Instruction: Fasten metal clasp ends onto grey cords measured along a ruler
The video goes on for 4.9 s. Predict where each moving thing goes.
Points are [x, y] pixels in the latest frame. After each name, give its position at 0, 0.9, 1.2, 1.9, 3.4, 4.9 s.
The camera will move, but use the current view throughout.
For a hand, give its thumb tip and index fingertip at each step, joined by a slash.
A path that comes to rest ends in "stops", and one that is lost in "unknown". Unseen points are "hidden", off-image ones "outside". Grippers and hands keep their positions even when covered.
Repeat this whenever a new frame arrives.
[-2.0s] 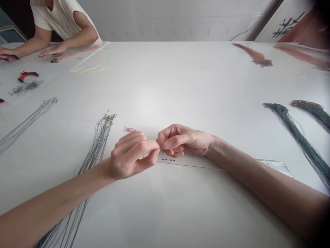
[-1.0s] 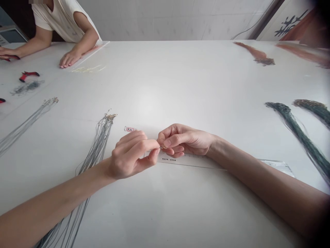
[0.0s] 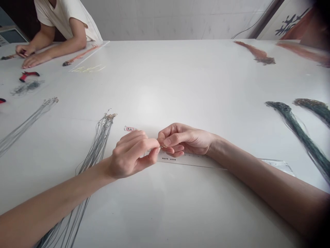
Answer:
grey cord with metal clasp end: [161, 147] [161, 146] [161, 146] [160, 147] [157, 137] hidden
left hand: [156, 143]/[159, 156] [156, 145]/[158, 154] [157, 144]/[159, 153] [156, 144]/[157, 154] [154, 137]/[154, 142] unknown
right hand: [163, 145]/[171, 149] [164, 145]/[173, 149] [163, 144]/[172, 149] [162, 144]/[171, 148] [157, 135]/[161, 138] outside

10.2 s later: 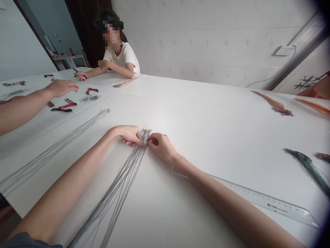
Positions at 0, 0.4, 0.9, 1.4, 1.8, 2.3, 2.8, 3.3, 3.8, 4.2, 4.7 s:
grey cord with metal clasp end: hidden hidden hidden hidden hidden hidden hidden hidden [144, 139] [150, 141] [159, 136]
right hand: [153, 144]/[148, 145] [154, 144]/[150, 146] [154, 143]/[149, 146] [148, 144]/[147, 143] [151, 144]/[148, 143] [149, 143]/[145, 144] [150, 143]/[146, 144] [150, 141]/[147, 145] [147, 140]/[148, 144] [155, 141]/[153, 144] [165, 137]/[163, 138]

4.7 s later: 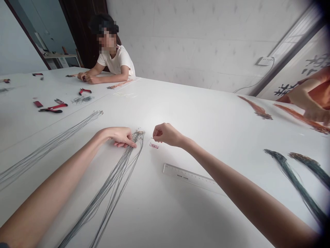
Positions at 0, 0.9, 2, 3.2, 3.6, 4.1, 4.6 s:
grey cord with metal clasp end: [152, 138] [167, 148] [169, 157] [168, 163] stops
left hand: [138, 147]/[125, 147] [165, 148]/[167, 150] [165, 157]/[165, 159] [165, 171]/[165, 168] [164, 171]/[164, 169] [164, 171]/[164, 169] [163, 172]/[162, 171]
right hand: [158, 139]/[156, 140] [173, 149]/[169, 151] [174, 160]/[174, 162] [174, 164]/[177, 166] stops

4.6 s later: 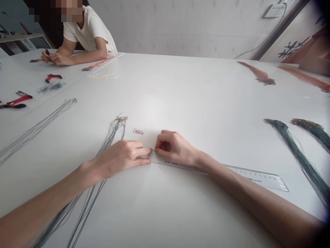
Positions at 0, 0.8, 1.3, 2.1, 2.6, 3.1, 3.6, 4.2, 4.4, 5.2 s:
grey cord with metal clasp end: [154, 149] [154, 149] [154, 149] [161, 145] [168, 149] [170, 157] [172, 165] stops
left hand: [148, 160]/[148, 159] [146, 160]/[144, 160] [147, 159]/[145, 159] [157, 151]/[161, 145] [161, 150]/[163, 154] [163, 157]/[166, 164] [166, 163]/[170, 172] [167, 164]/[171, 173] stops
right hand: [161, 150]/[162, 153] [162, 150]/[161, 154] [162, 150]/[161, 153] [165, 145]/[169, 149] [171, 148]/[178, 151] [175, 158]/[182, 158] [176, 164]/[185, 164] [176, 165]/[186, 166] [177, 166]/[186, 167] [178, 168]/[187, 168]

